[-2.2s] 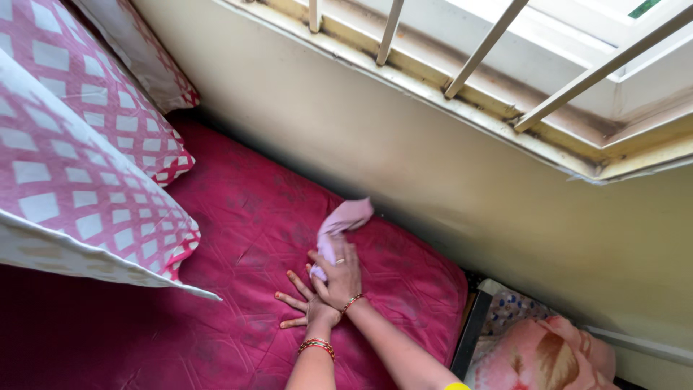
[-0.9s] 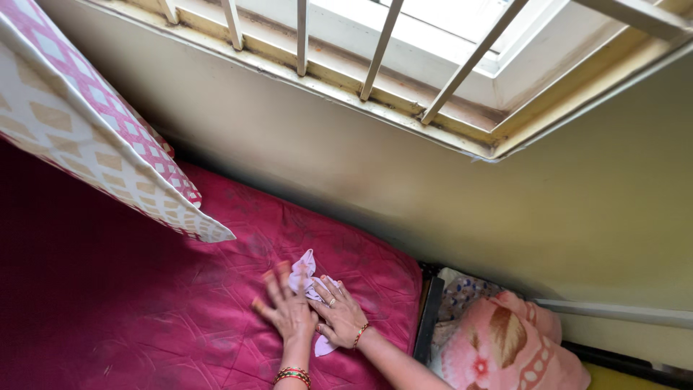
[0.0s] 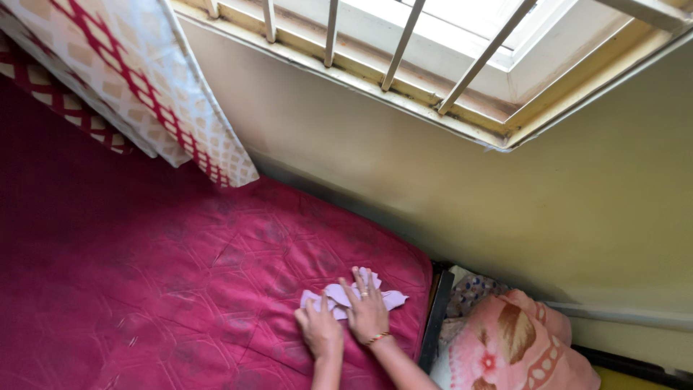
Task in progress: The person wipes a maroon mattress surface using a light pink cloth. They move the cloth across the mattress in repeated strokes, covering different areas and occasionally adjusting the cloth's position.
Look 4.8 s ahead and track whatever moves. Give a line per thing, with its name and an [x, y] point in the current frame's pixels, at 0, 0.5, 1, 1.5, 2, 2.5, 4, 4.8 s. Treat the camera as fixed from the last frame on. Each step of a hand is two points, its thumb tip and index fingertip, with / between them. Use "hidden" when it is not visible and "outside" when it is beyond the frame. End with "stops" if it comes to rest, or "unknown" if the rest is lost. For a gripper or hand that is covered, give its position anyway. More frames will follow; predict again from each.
light pink cloth: [349, 296] [372, 329] [327, 310] outside [286, 361] outside outside outside
left hand: [330, 311]/[325, 291] [355, 345]/[340, 337] [307, 340]/[303, 320] outside [279, 387]/[271, 370] outside outside outside
right hand: [347, 308]/[341, 277] [393, 334]/[388, 311] [328, 332]/[315, 317] outside/[371, 381] [295, 389]/[281, 367] outside outside outside

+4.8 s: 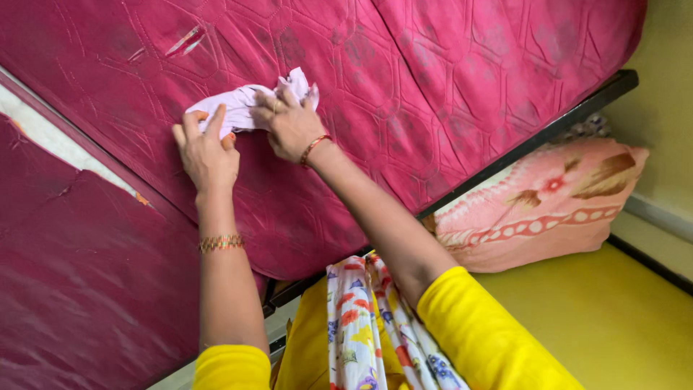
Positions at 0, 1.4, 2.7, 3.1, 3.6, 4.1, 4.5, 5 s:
light pink cloth: [249, 107] [305, 281] [267, 233] [280, 250] [224, 162] [220, 93] outside outside
left hand: [229, 137]/[224, 106] [289, 295]/[299, 279] [241, 238]/[245, 226] [264, 262]/[270, 241] [198, 187]/[192, 171] [213, 160]/[140, 95] [217, 146]/[164, 97] [222, 155]/[159, 97]
right hand: [273, 137]/[257, 116] [312, 309]/[306, 286] [292, 252]/[278, 235] [285, 268]/[281, 248] [260, 188]/[238, 161] [201, 111]/[232, 73] [134, 55]/[98, 5] outside

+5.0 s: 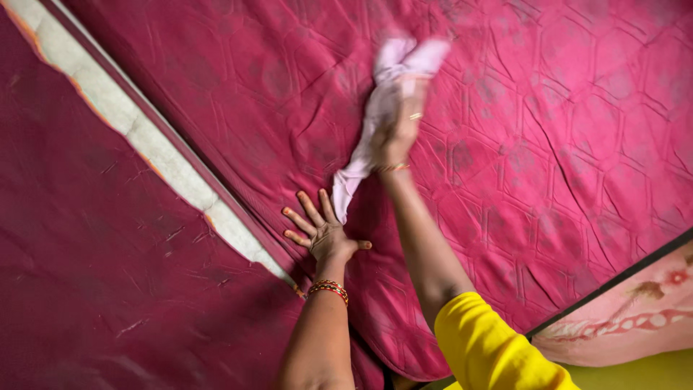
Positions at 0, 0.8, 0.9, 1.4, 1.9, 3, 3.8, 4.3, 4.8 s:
light pink cloth: [382, 106] [297, 85] [313, 76] [276, 89] [229, 42] [328, 111] [301, 145] [280, 202] [329, 265]
left hand: [371, 245]/[318, 191] [358, 225]/[323, 192] [356, 222]/[324, 192] [367, 242]/[321, 191] [372, 242]/[323, 192] [366, 241]/[325, 197] [363, 232]/[331, 202] [354, 243]/[329, 220] [301, 289]/[297, 286]
right hand: [381, 113]/[385, 89] [282, 130]/[280, 109] [288, 112]/[288, 83] [306, 114]/[294, 116] [261, 87]/[227, 51] [324, 99]/[334, 72] [287, 138]/[287, 103] [293, 218]/[270, 198] [357, 243]/[354, 221]

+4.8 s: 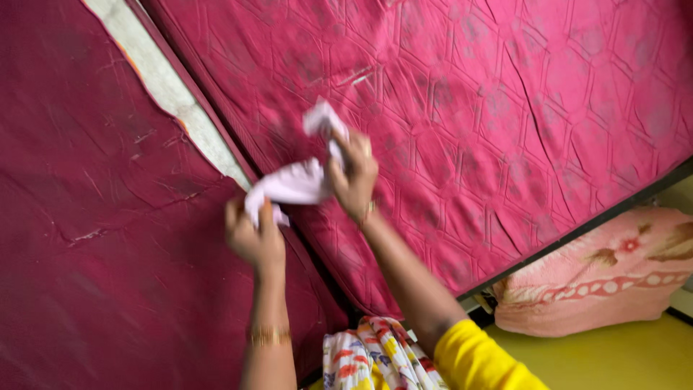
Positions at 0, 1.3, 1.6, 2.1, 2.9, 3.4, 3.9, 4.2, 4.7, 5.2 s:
light pink cloth: [301, 179] [351, 209] [358, 293] [381, 322] [479, 242] [597, 4] outside outside outside outside
left hand: [271, 200]/[267, 198] [334, 236]/[339, 216] [335, 306]/[337, 291] [360, 327]/[364, 314] [459, 226]/[451, 211] [522, 34]/outside [510, 58]/[467, 3] [488, 68]/[448, 32] [520, 66]/[464, 6] [522, 62]/[464, 9]
right hand: [331, 161]/[330, 135] [348, 240]/[346, 215] [344, 316]/[344, 297] [393, 326]/[394, 316] [510, 244]/[508, 237] [618, 75]/[634, 58] [521, 9]/outside outside outside outside

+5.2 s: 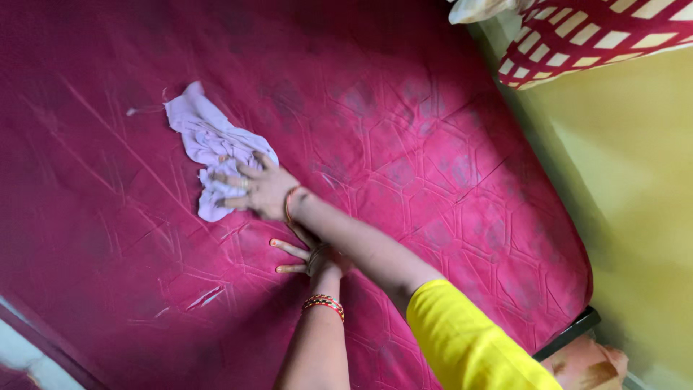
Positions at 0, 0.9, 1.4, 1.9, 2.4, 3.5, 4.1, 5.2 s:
light pink cloth: [217, 149] [317, 155] [490, 131] [472, 113] [404, 213] [428, 222] [563, 320] [549, 383]
left hand: [370, 260]/[312, 209] [371, 261]/[308, 211] [369, 261]/[305, 209] [370, 262]/[305, 207] [370, 260]/[305, 205] [421, 255]/[425, 226] [535, 346]/[560, 332] outside/[534, 374]
right hand: [256, 200]/[221, 195] [328, 191]/[313, 176] [456, 158]/[468, 143] [447, 167]/[441, 140] [377, 257]/[365, 239] [427, 241]/[431, 213] [602, 322]/[611, 320] [553, 380]/[563, 376]

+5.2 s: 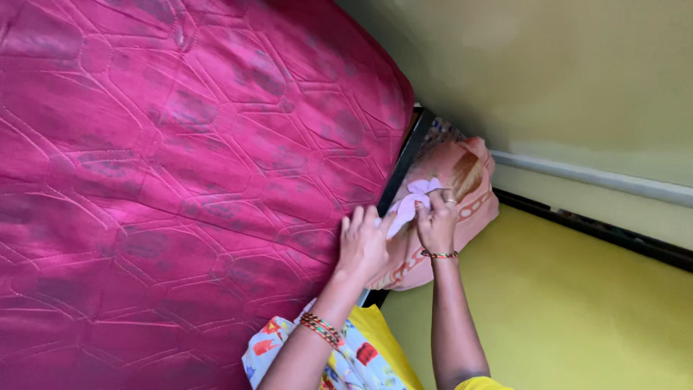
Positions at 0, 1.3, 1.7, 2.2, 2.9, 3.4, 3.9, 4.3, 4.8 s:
light pink cloth: [412, 204] [316, 311] [299, 340] outside [226, 310] outside [174, 370] outside outside
left hand: [377, 233]/[392, 205] [297, 342]/[289, 322] [282, 372]/[270, 355] outside [215, 345]/[204, 327] outside outside/[137, 387] outside outside
right hand: [418, 199]/[425, 189] [305, 327]/[315, 315] [286, 356]/[297, 342] outside [234, 333]/[219, 317] outside outside/[170, 384] outside outside

